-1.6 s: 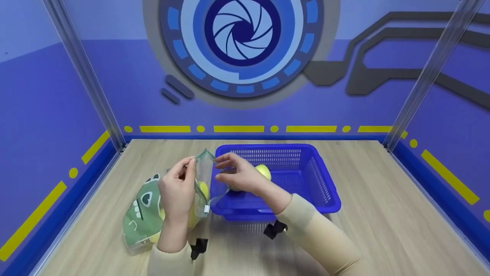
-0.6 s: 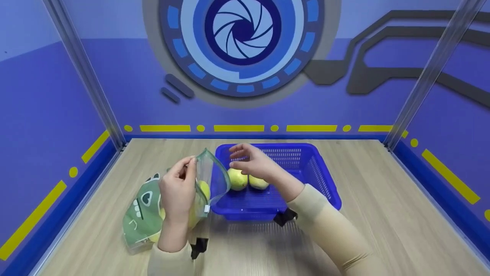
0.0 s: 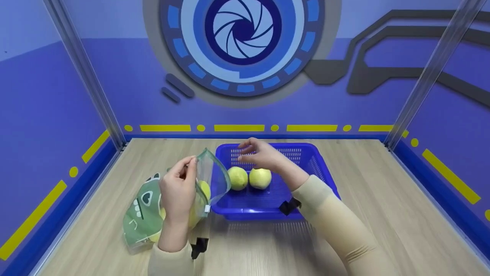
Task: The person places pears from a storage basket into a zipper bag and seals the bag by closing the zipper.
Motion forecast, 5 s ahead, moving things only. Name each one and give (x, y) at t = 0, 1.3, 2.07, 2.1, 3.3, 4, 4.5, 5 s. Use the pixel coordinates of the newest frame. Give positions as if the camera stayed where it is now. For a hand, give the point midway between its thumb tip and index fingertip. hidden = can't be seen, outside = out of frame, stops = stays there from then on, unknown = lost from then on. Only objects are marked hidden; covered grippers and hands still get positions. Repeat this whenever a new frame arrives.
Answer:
yellow pear: (260, 178) (260, 178) (259, 177) (259, 177) (258, 167) (251, 156) (241, 160) (225, 169)
right hand: (241, 156) (255, 168) (255, 180) (255, 180) (256, 172) (247, 161) (236, 164) (220, 173)

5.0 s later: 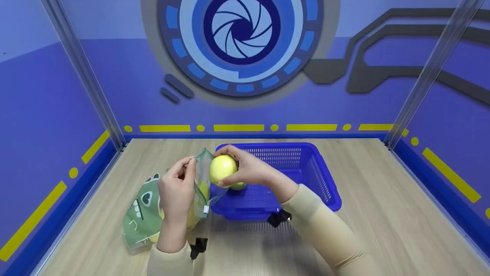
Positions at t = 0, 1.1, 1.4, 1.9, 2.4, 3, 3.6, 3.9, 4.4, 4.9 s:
right hand: (220, 173) (201, 184) (205, 181) (212, 176) (219, 170) (225, 165) (232, 161) (234, 162) (233, 167) (234, 176)

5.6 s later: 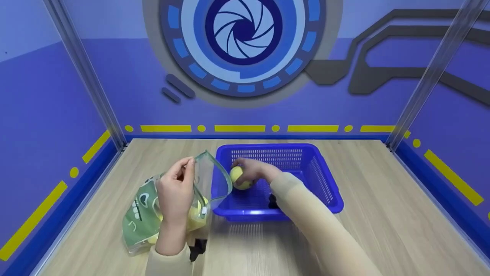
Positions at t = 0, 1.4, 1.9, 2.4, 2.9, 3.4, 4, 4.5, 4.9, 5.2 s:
yellow pear: (240, 178) (239, 158) (238, 159) (238, 163) (231, 166) (221, 171) (206, 181) (205, 184) stops
right hand: (237, 179) (236, 158) (235, 158) (235, 161) (229, 164) (218, 171) (206, 180) (226, 168) (227, 188) (225, 182)

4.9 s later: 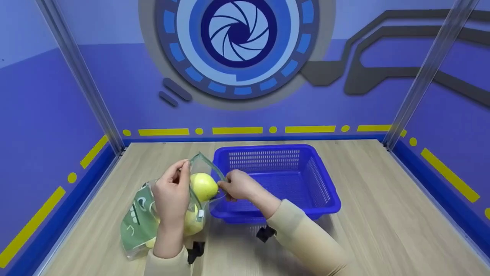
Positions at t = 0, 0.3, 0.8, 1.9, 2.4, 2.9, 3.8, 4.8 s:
green printed clear zipper bag: (169, 207) (169, 205) (170, 184) (178, 178) (167, 179) (160, 181) (171, 178) (176, 179)
yellow pear: (203, 187) (200, 187) (187, 163) (184, 162) (188, 169) (187, 186) (197, 184) (198, 187)
left hand: (193, 166) (187, 162) (141, 127) (167, 173) (134, 159) (115, 153) (135, 134) (142, 135)
right hand: (225, 190) (223, 184) (202, 144) (194, 132) (202, 125) (210, 146) (196, 132) (149, 135)

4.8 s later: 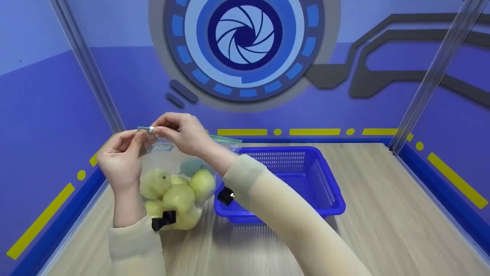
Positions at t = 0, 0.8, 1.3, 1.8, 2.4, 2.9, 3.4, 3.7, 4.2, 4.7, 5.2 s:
green printed clear zipper bag: (181, 177) (178, 179) (172, 180) (171, 181) (169, 181) (168, 183) (170, 185) (163, 188) (160, 198) (173, 199) (181, 199)
yellow pear: (202, 185) (200, 186) (197, 186) (197, 185) (195, 185) (193, 185) (195, 188) (183, 179) hidden hidden hidden
left hand: (149, 134) (141, 134) (131, 137) (129, 138) (125, 140) (120, 142) (126, 143) (141, 146) (187, 148) (191, 157) (200, 194)
right hand: (156, 133) (172, 137) (190, 140) (205, 141) (218, 141) (225, 141) (196, 207) (191, 204) (178, 190) (197, 172) (210, 159)

